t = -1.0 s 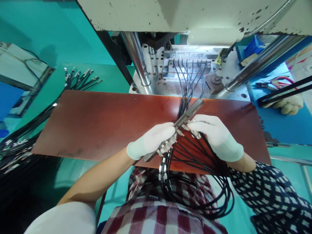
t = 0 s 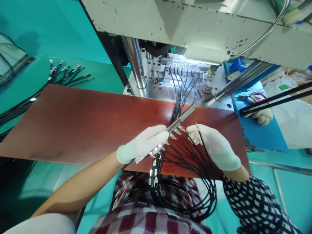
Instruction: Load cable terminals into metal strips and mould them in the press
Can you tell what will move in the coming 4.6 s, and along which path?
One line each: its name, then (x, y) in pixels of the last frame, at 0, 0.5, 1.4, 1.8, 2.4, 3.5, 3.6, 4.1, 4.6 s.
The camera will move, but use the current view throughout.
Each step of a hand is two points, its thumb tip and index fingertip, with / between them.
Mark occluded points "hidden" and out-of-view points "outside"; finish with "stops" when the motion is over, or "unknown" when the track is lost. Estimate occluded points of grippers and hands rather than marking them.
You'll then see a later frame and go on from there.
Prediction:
bundle of black cables with terminals: (199, 166) (200, 169) (181, 165) (177, 164) (179, 164) (192, 167) (192, 167) (188, 167) (174, 174)
left hand: (170, 132)/(163, 142) (170, 135)/(162, 144) (169, 131)/(161, 141) (169, 132)/(161, 141) (169, 131)/(159, 141) (170, 133)/(161, 142) (170, 134)/(160, 142) (169, 131)/(161, 142) (168, 132)/(157, 140)
right hand: (194, 127)/(187, 132) (186, 126)/(188, 137) (177, 137)/(178, 134) (175, 134)/(178, 139) (175, 134)/(177, 141) (185, 129)/(185, 130) (185, 127)/(186, 131) (182, 131)/(184, 134) (171, 140)/(174, 147)

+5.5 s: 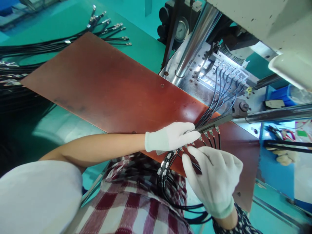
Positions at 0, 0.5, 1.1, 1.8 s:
bundle of black cables with terminals: (183, 189) (182, 189) (181, 190) (223, 185)
left hand: (201, 133)/(185, 138) (201, 132)/(185, 138) (199, 132)/(187, 139) (203, 140)/(188, 142)
right hand: (188, 149)/(189, 148) (184, 150)/(187, 154) (181, 150)/(182, 161) (224, 137)/(213, 143)

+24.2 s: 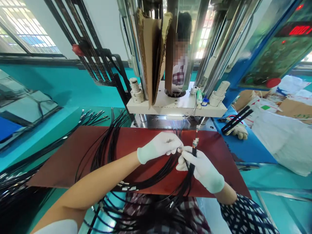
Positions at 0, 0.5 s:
left hand: (179, 139)/(179, 146) (164, 133)/(160, 133)
right hand: (182, 152)/(179, 152) (176, 154)/(174, 160)

